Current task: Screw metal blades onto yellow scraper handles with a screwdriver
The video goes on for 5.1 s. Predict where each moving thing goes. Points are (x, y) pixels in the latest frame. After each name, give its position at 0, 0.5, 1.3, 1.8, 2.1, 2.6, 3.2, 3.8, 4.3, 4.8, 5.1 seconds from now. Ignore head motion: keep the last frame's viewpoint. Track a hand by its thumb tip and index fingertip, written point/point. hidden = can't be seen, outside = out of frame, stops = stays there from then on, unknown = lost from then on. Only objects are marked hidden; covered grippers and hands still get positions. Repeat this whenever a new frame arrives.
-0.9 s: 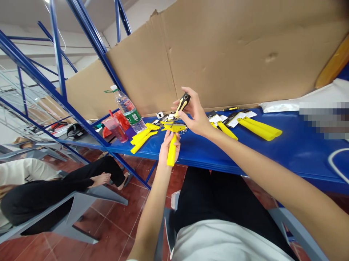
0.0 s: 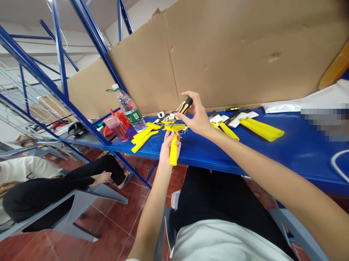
black and yellow screwdriver: (183, 109) (183, 108) (181, 109) (180, 109) (183, 110) (182, 110) (189, 106) (179, 119) (184, 112) stops
yellow scraper: (174, 143) (174, 143) (174, 143) (174, 142) (175, 142) (175, 143) (159, 140) (157, 141) (159, 141) (167, 143) (167, 143)
left hand: (174, 133)/(169, 128) (174, 133)/(169, 128) (174, 133)/(168, 128) (173, 133)/(169, 128) (174, 133)/(168, 128) (175, 133)/(169, 129) (157, 130)/(150, 128) (154, 132)/(150, 128) (157, 134)/(155, 129) (167, 133)/(165, 129) (167, 133)/(164, 130)
right hand: (176, 114)/(181, 90) (176, 115)/(183, 87) (177, 114)/(179, 89) (176, 115)/(178, 90) (176, 114)/(180, 94) (176, 115)/(179, 94) (182, 108)/(190, 93) (173, 126)/(177, 116) (179, 113)/(184, 102) (181, 110)/(187, 98) (179, 112)/(185, 99)

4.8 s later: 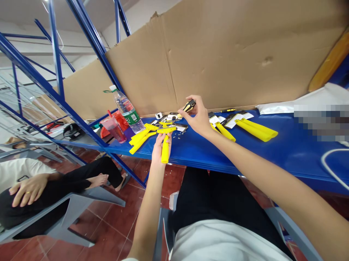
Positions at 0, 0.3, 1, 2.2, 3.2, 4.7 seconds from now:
black and yellow screwdriver: (185, 109) (184, 111) (182, 112) (185, 108) (228, 123) (229, 127)
yellow scraper: (166, 144) (166, 144) (165, 143) (168, 144) (187, 145) (187, 146)
left hand: (166, 134)/(163, 130) (166, 134)/(163, 131) (165, 134)/(162, 130) (170, 133)/(163, 131) (193, 134)/(184, 130) (193, 136)/(184, 131)
right hand: (179, 111)/(185, 99) (177, 113)/(183, 100) (176, 115)/(181, 103) (182, 110)/(184, 91) (234, 127)/(233, 119) (228, 127)/(233, 122)

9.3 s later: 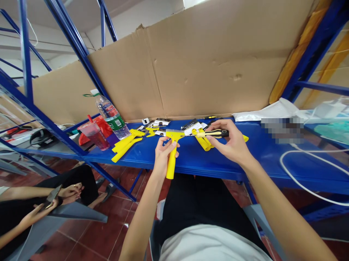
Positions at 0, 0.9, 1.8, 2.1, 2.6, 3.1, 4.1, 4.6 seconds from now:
black and yellow screwdriver: (208, 134) (208, 134) (206, 135) (205, 135) (222, 118) (226, 116) (227, 119) (226, 119)
yellow scraper: (173, 153) (172, 153) (172, 152) (172, 152) (157, 149) (157, 148) (159, 147) (153, 151)
left hand: (178, 143)/(169, 138) (178, 143)/(168, 138) (177, 142)/(168, 139) (177, 142)/(168, 138) (157, 141)/(150, 136) (157, 139)/(150, 135) (158, 137)/(160, 139) (153, 139)/(156, 137)
right hand: (206, 137)/(212, 126) (207, 132)/(212, 128) (205, 135)/(210, 133) (204, 136)/(209, 134) (224, 119)/(229, 122) (228, 115)/(228, 117) (229, 117)/(222, 118) (227, 116)/(221, 119)

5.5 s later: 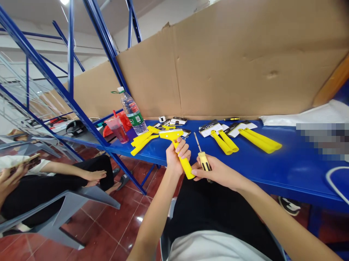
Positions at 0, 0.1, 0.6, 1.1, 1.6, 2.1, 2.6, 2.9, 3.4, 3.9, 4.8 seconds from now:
black and yellow screwdriver: (202, 157) (202, 158) (207, 154) (209, 151) (191, 128) (191, 126) (193, 119) (188, 124) (178, 135) (182, 131) (184, 123)
yellow scraper: (179, 152) (181, 152) (184, 146) (179, 144) (167, 143) (167, 142) (167, 140) (160, 139) (136, 135) (151, 135) (152, 135)
black and white packaging card: (185, 133) (185, 133) (185, 133) (185, 133) (185, 133) (180, 131) (179, 123) (174, 126) (166, 139) (167, 137) (158, 130)
left hand: (179, 138)/(177, 143) (180, 137)/(179, 142) (177, 138)/(185, 139) (175, 134)/(182, 137) (162, 133)/(169, 134) (164, 132)/(169, 134) (163, 130)/(170, 133) (157, 129)/(163, 128) (134, 130)/(133, 124) (149, 129)/(151, 129) (149, 131)/(148, 133)
right hand: (189, 174)/(196, 167) (188, 173)/(195, 166) (190, 165)/(198, 161) (195, 157)/(197, 161) (185, 136)/(190, 135) (188, 133)/(189, 129) (188, 123)/(188, 123) (184, 124)/(184, 124) (182, 136)/(173, 134) (176, 129)/(175, 129) (174, 120)/(176, 129)

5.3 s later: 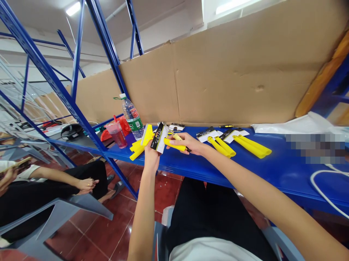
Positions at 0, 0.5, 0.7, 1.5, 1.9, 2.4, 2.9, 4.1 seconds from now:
black and yellow screwdriver: (178, 138) (180, 135) (179, 136) (177, 141) (177, 145) (175, 144) (183, 133) (178, 138)
yellow scraper: (165, 141) (165, 132) (164, 135) (165, 148) (164, 148) (155, 150) (168, 133) (161, 140)
black and white packaging card: (159, 137) (159, 127) (153, 129) (159, 129) (161, 130) (142, 146) (160, 131) (149, 130)
left hand: (163, 139)/(157, 134) (155, 136)/(153, 129) (158, 136)/(150, 130) (156, 136)/(150, 133) (156, 135)/(152, 133) (144, 137)/(148, 130) (145, 135)/(155, 133) (148, 134)/(145, 136)
right hand: (169, 144)/(168, 141) (169, 139)/(170, 134) (168, 140)/(171, 138) (168, 151)/(177, 144) (168, 159)/(177, 149) (166, 159)/(176, 149) (168, 141)/(181, 138) (166, 148)/(177, 143)

